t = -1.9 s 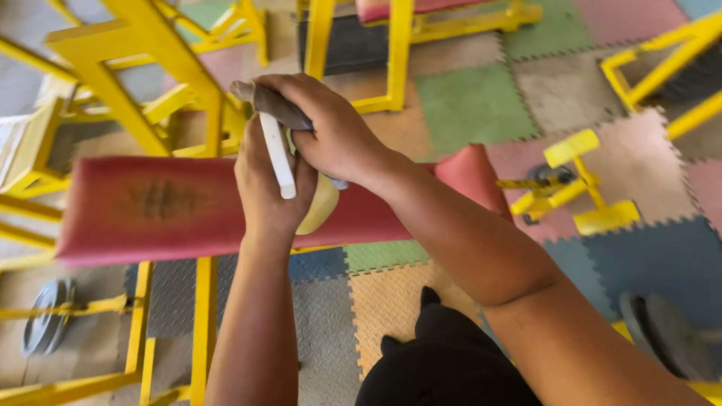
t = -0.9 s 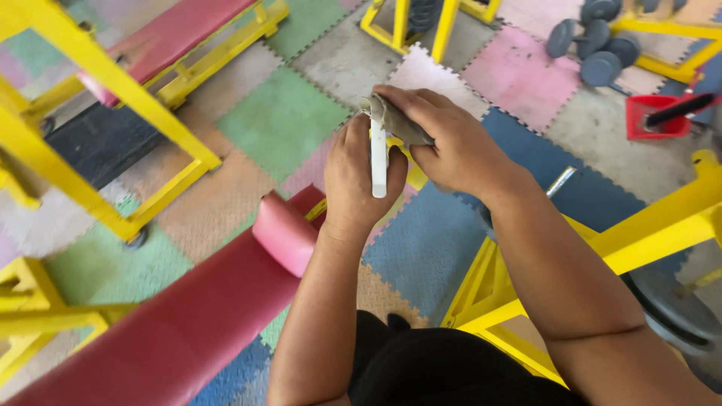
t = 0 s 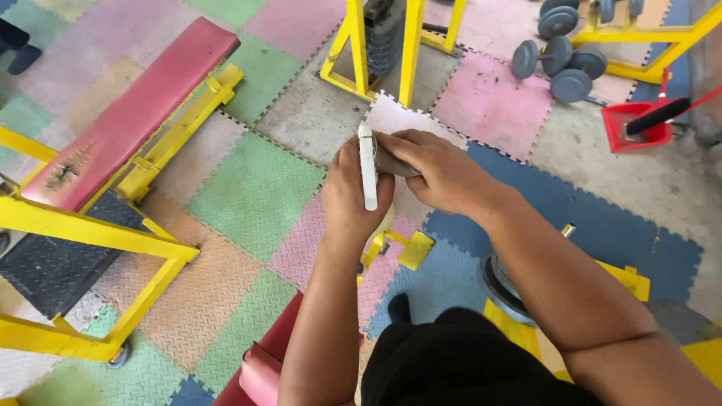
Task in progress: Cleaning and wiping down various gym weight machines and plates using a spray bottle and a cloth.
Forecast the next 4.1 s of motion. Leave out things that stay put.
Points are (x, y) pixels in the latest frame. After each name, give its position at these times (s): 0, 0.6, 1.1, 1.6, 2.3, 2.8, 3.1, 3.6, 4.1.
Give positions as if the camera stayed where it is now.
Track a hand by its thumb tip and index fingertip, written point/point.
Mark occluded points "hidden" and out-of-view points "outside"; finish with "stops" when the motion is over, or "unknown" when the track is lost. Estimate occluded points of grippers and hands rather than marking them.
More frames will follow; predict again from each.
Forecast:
spray bottle with white trigger head: (371, 189) (338, 113) (379, 59) (361, 56) (248, 97) (156, 125) (99, 157) (10, 235) outside
gray-brown cleaning cloth: (395, 161) (347, 80) (381, 24) (352, 30) (235, 73) (132, 101) (57, 134) outside outside
left hand: (384, 175)/(365, 140) (348, 100)/(316, 72) (380, 48)/(351, 22) (351, 44)/(322, 25) (239, 89)/(203, 78) (144, 122)/(114, 122) (84, 155)/(49, 163) outside outside
right hand: (411, 176)/(376, 136) (356, 87)/(322, 64) (390, 29)/(354, 10) (357, 35)/(324, 22) (241, 72)/(206, 77) (135, 97)/(109, 109) (66, 132)/(36, 147) outside outside

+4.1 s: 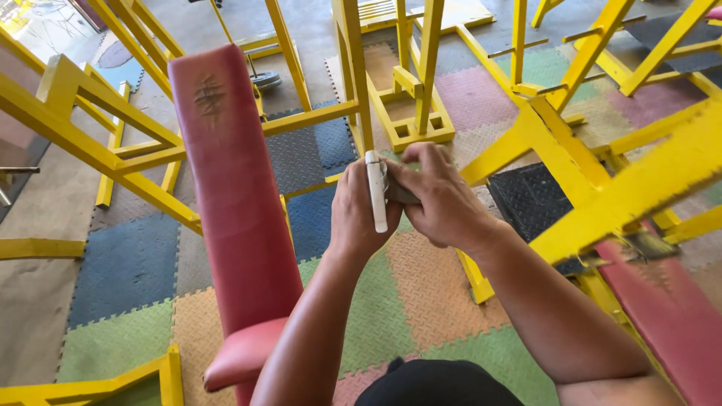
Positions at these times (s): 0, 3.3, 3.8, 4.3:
spray bottle with white trigger head: (377, 208) outside outside outside
gray-brown cleaning cloth: (400, 187) hidden outside outside
left hand: (391, 196)/(380, 165) outside outside outside

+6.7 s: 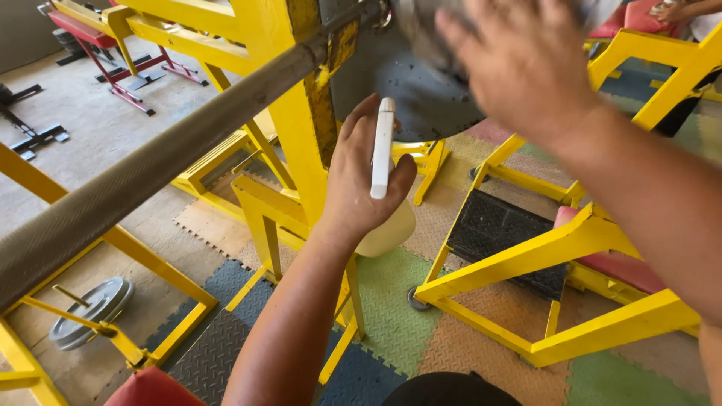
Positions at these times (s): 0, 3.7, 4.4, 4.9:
spray bottle with white trigger head: (382, 189) (413, 106) (448, 94) (526, 89)
gray-brown cleaning cloth: (438, 39) (307, 33) (419, 34) (533, 68)
left hand: (399, 163)/(389, 117) (408, 78)/(385, 43) (449, 67)/(438, 38) (532, 70)/(526, 44)
right hand: (474, 39)/(445, 5) (312, 30)/(313, 20) (428, 11)/(424, 17) (555, 38)/(510, 52)

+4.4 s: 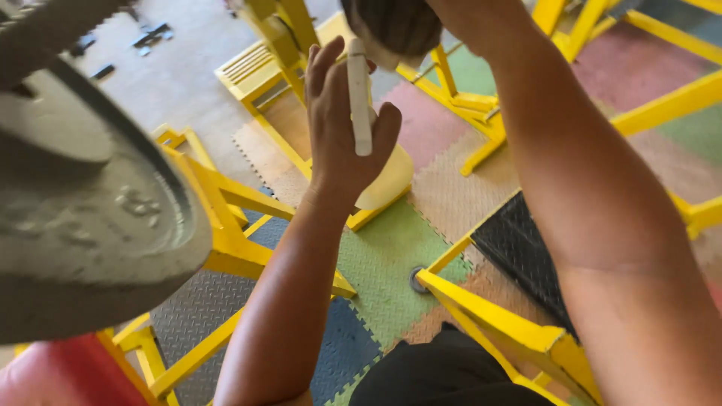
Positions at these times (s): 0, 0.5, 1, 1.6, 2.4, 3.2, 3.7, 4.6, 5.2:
spray bottle with white trigger head: (370, 144) (533, 145) (633, 121) (650, 94) outside outside outside outside outside
gray-brown cleaning cloth: (393, 28) (577, 104) (662, 96) (664, 89) outside outside outside outside outside
left hand: (384, 104)/(365, 61) (558, 115)/(563, 71) (662, 94)/(674, 52) (673, 90)/(697, 48) outside outside outside outside outside
right hand: outside/(409, 1) (636, 62)/(549, 69) (686, 77)/(655, 73) (685, 88)/(666, 78) outside outside outside outside outside

